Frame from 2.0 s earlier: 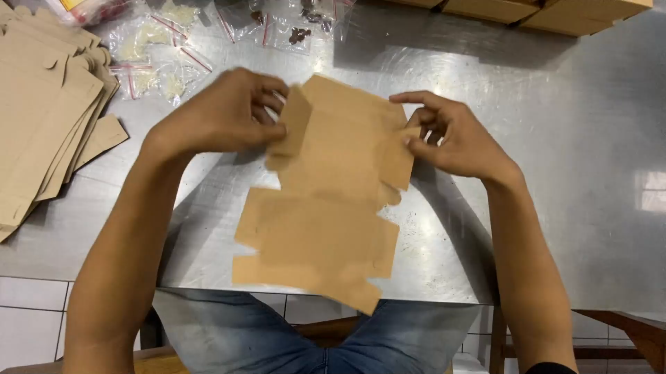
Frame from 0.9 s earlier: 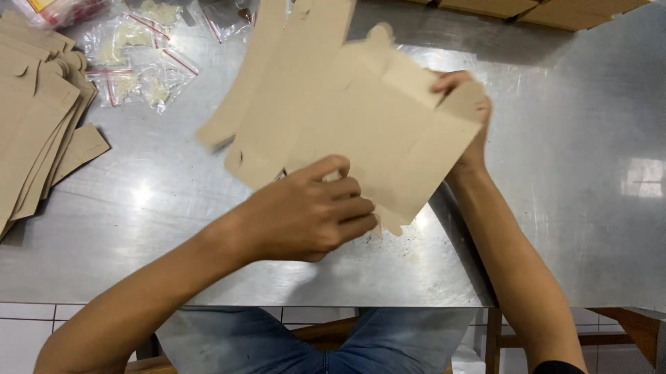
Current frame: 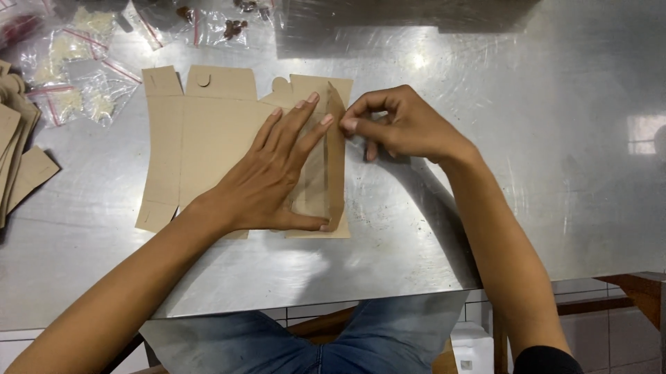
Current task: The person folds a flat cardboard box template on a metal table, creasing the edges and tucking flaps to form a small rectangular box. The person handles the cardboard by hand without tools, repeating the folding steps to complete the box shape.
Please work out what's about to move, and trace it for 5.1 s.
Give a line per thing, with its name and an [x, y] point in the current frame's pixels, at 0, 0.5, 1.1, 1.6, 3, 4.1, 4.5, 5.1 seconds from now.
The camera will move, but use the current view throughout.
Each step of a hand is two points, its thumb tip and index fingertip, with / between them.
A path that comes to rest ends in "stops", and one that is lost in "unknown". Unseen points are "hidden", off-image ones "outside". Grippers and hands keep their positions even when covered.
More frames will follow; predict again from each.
left hand: [332, 228]/[333, 120] [335, 218]/[334, 147] [333, 200]/[331, 125] [328, 185]/[332, 125] stops
right hand: [343, 124]/[342, 132] [340, 120]/[346, 80] [337, 163]/[337, 75] [334, 206]/[340, 74] [336, 160]/[351, 57] [337, 138]/[359, 46] [342, 112]/[356, 49] [334, 193]/[350, 63]

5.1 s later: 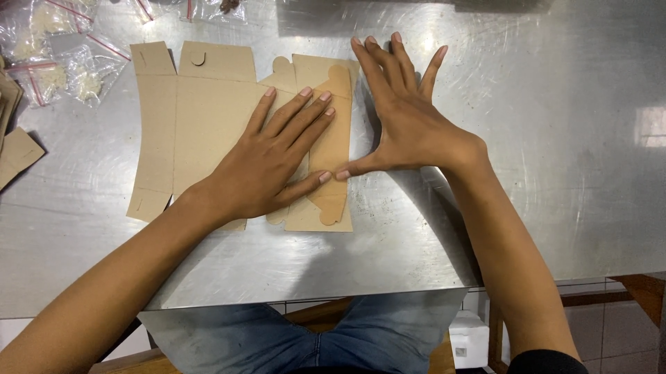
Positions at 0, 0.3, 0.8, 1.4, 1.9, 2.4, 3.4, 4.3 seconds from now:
right hand: [336, 184]/[357, 42] [337, 195]/[348, 49] [335, 145]/[356, 33] [342, 126]/[362, 30] [339, 181]/[352, 48] [336, 172]/[348, 43] [339, 151]/[360, 38] [336, 142]/[349, 43]

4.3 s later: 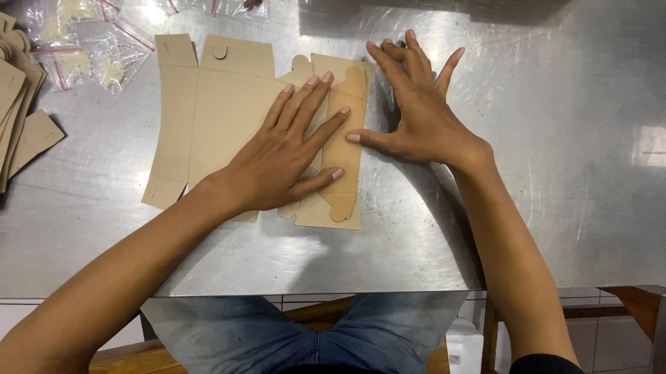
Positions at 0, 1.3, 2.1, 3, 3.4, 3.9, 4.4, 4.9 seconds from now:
flat brown cardboard box template: [267, 135] [272, 137] [254, 97] [266, 182] [264, 150] [263, 141] stops
left hand: [343, 171]/[350, 111] [318, 122]/[301, 53] [122, 49]/[137, 34] [316, 192]/[297, 118] [348, 127]/[327, 47] [345, 112]/[342, 47] [340, 170]/[342, 50] [331, 190]/[346, 53]
right hand: [349, 140]/[368, 44] [368, 129]/[379, 50] [438, 90]/[436, 88] [380, 188]/[402, 109] [350, 163]/[365, 68] [356, 104]/[365, 59] [347, 174]/[365, 52] [347, 203]/[361, 68]

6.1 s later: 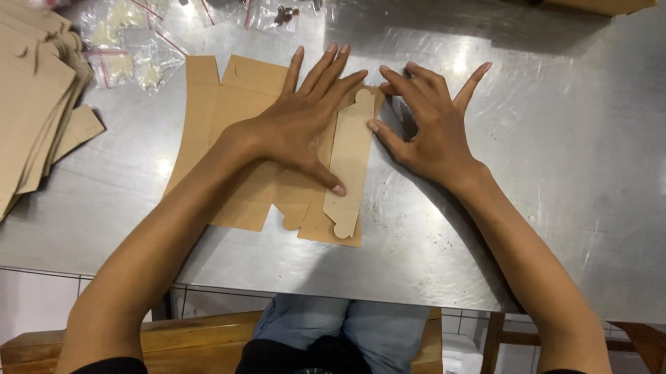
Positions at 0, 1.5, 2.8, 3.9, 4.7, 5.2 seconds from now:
left hand: [344, 200]/[366, 69] [342, 199]/[364, 69] [341, 198]/[363, 69] [341, 197]/[364, 69] [343, 198]/[364, 69] [343, 191]/[352, 53]
right hand: [368, 123]/[382, 70] [365, 132]/[386, 64] [352, 189]/[381, 70] [357, 155]/[383, 65] [348, 218]/[365, 87] [360, 148]/[383, 67]

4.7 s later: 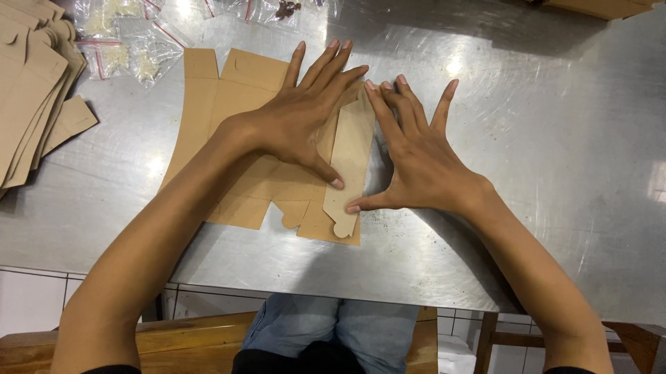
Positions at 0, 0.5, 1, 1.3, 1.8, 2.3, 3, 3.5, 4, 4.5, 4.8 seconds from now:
flat brown cardboard box template: [277, 144] [277, 144] [271, 145] [267, 152] [265, 160] [270, 176] [279, 136] [270, 113] [265, 98] stops
left hand: [344, 196]/[367, 66] [343, 189]/[356, 49] [357, 134]/[339, 22] [323, 74]/[324, 12] [299, 172]/[302, 98] [160, 197]/[148, 191] [363, 172]/[344, 107] [355, 143]/[346, 92] [377, 149]/[368, 68] [379, 151]/[357, 50] [378, 151]/[354, 52]
right hand: [348, 216]/[369, 83] [361, 146]/[387, 64] [359, 120]/[343, 88] [364, 178]/[358, 181] [379, 183]/[379, 186] [407, 174]/[436, 163] [387, 145]/[406, 114] [389, 141]/[387, 134] [385, 131]/[373, 65] [387, 150]/[377, 55] [377, 141]/[378, 52]

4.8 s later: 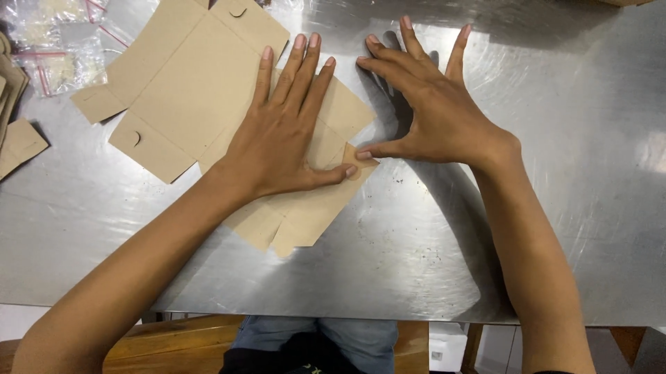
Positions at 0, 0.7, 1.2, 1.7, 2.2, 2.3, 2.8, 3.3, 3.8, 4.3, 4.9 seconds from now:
left hand: [361, 169]/[332, 58] [356, 170]/[309, 44] [357, 172]/[286, 38] [358, 167]/[298, 38] [356, 167]/[301, 39] stops
right hand: [360, 158]/[359, 57] [363, 164]/[364, 51] [368, 166]/[365, 48] [342, 153]/[361, 47] [368, 171]/[363, 50] [371, 168]/[363, 50] [352, 158]/[363, 47] [345, 154]/[359, 52] [368, 170]/[363, 54] [358, 160]/[362, 51] [347, 156]/[360, 53]

